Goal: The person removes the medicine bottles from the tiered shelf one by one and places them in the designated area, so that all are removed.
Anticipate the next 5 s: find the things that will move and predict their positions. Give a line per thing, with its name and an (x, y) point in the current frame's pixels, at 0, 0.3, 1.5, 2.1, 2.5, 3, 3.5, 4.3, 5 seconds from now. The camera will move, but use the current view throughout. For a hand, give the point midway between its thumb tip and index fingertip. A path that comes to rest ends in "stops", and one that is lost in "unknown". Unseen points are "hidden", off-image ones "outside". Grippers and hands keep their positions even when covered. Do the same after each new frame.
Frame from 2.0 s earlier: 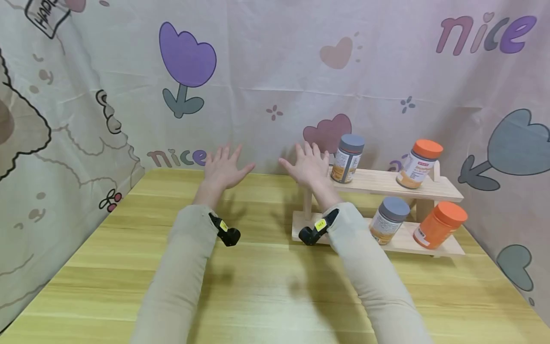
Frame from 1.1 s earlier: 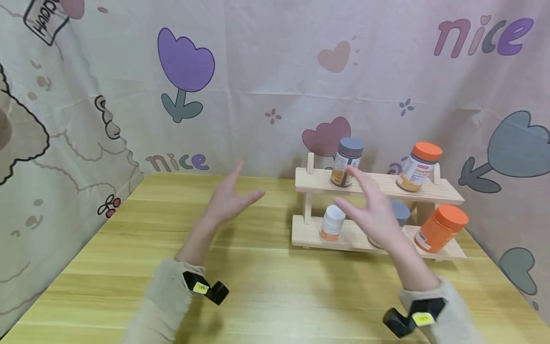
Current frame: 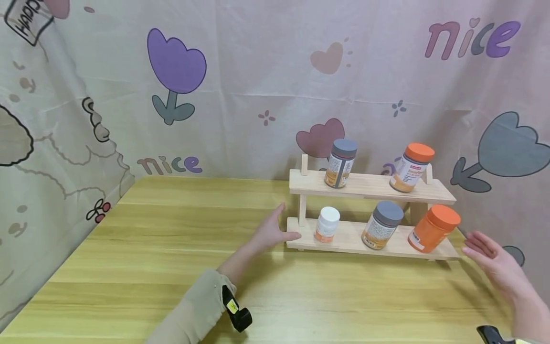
two-tier wooden shelf: (371, 210) (371, 211) (361, 209) (340, 208) (325, 207) (310, 207) (291, 207) (258, 207) (243, 206)
orange-capped bottle with white label: (411, 168) (411, 168) (401, 168) (381, 167) (365, 166) (349, 165) (329, 163) (296, 163) (280, 161)
gray-capped medicine bottle: (340, 163) (340, 163) (331, 163) (310, 162) (294, 162) (278, 162) (259, 162) (224, 162) (208, 159)
all-orange medicine bottle: (433, 229) (433, 229) (423, 229) (402, 227) (386, 226) (370, 223) (350, 223) (316, 223) (297, 220)
gray-capped medicine bottle: (382, 226) (382, 226) (371, 225) (351, 224) (335, 224) (319, 223) (298, 222) (263, 224) (245, 220)
small white medicine bottle: (327, 225) (327, 225) (316, 224) (296, 225) (280, 224) (265, 224) (244, 225) (210, 226) (192, 222)
left hand: (288, 220) (289, 227) (281, 231) (261, 232) (244, 232) (228, 233) (208, 234) (174, 236) (157, 232)
right hand: (470, 241) (455, 249) (431, 245) (414, 245) (401, 245) (386, 242) (367, 241) (337, 240) (319, 239)

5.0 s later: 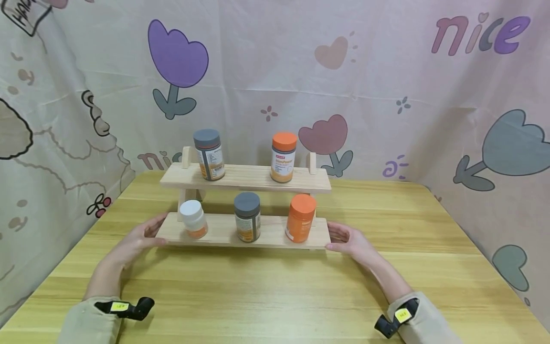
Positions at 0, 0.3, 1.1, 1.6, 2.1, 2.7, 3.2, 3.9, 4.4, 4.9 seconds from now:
orange-capped bottle with white label: (283, 158) (280, 157) (277, 157) (277, 157) (277, 157) (277, 158) (278, 157) (297, 157) (320, 154) (344, 160)
right hand: (321, 236) (318, 236) (322, 227) (339, 181) (307, 154) (273, 143) (273, 144) (294, 143) (319, 138) (344, 146)

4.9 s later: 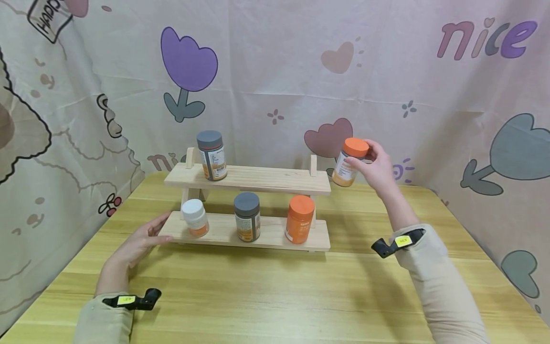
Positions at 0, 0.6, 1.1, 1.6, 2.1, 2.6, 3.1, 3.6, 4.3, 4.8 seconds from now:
orange-capped bottle with white label: (349, 162) (357, 186) (354, 198) stops
right hand: (349, 149) (357, 174) (355, 189) (357, 191) (357, 192) (365, 192) (372, 177) (352, 159) (284, 148) (245, 145)

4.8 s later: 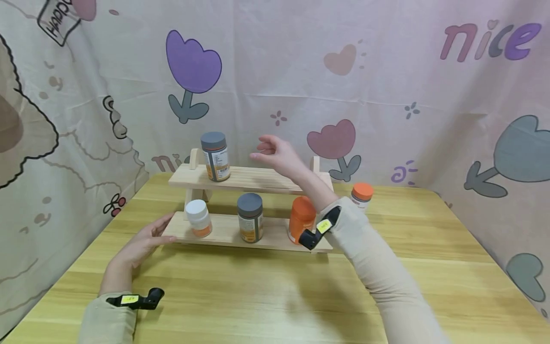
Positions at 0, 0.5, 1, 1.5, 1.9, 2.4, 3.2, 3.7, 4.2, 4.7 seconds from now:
gray-capped medicine bottle: (216, 157) (216, 157) (216, 157) (215, 157) (216, 158) (218, 159) (229, 157) (237, 151) (259, 151) (293, 151)
right hand: (248, 146) (222, 146) (214, 150) (208, 150) (209, 148) (211, 149) (220, 149) (230, 143) (254, 142) (290, 142)

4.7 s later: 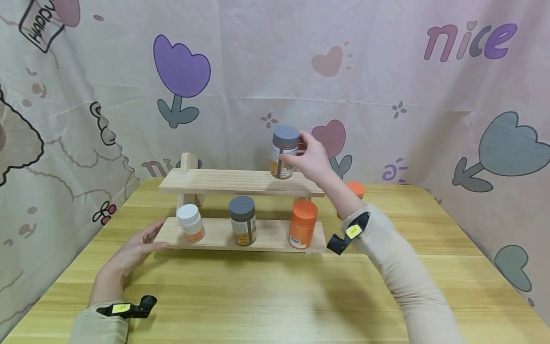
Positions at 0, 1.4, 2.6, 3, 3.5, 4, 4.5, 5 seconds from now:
gray-capped medicine bottle: (284, 152) (392, 179) (387, 201) stops
right hand: (280, 143) (396, 171) (390, 197) (390, 198) (393, 202) (402, 206) (391, 205) (372, 200)

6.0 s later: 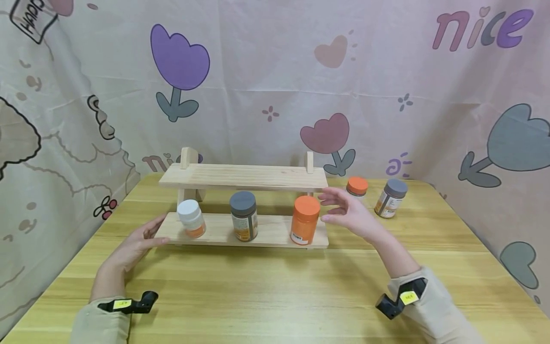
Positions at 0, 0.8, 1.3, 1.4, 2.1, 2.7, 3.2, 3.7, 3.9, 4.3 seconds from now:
all-orange medicine bottle: (304, 221) (304, 221) (306, 219) (308, 218) (341, 213) (366, 214) (367, 220) stops
right hand: (317, 205) (300, 212) (302, 210) (305, 209) (341, 202) (366, 203) (368, 209) stops

